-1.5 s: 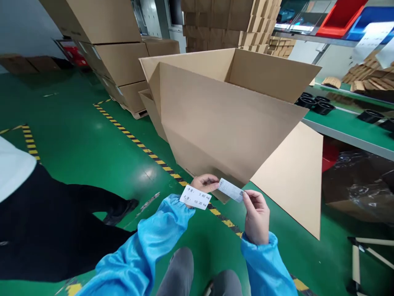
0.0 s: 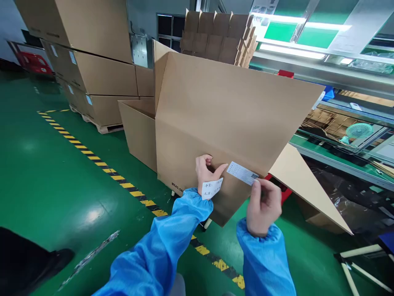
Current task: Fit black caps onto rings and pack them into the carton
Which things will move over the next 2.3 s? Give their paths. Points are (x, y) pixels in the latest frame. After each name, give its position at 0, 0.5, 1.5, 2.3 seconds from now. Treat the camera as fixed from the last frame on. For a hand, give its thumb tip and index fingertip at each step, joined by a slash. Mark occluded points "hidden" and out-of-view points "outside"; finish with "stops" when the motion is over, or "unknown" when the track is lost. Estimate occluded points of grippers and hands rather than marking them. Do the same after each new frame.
white weight label: (212, 189) (212, 203) (236, 184) (235, 183)
left hand: (224, 163)/(211, 158) (224, 176)/(216, 172) (225, 176)/(225, 177) (225, 175)/(225, 178)
right hand: (253, 179)/(256, 178) (226, 204)/(226, 206) (247, 188)/(248, 191) (247, 185)/(248, 192)

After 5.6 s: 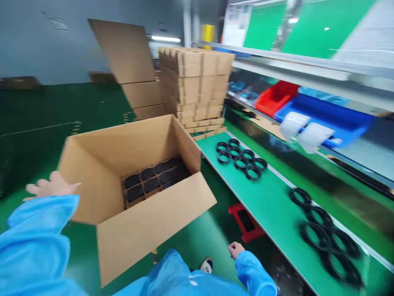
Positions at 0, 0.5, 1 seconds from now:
left hand: (88, 171)/(67, 181) (236, 181)/(236, 175) (266, 169)/(267, 167)

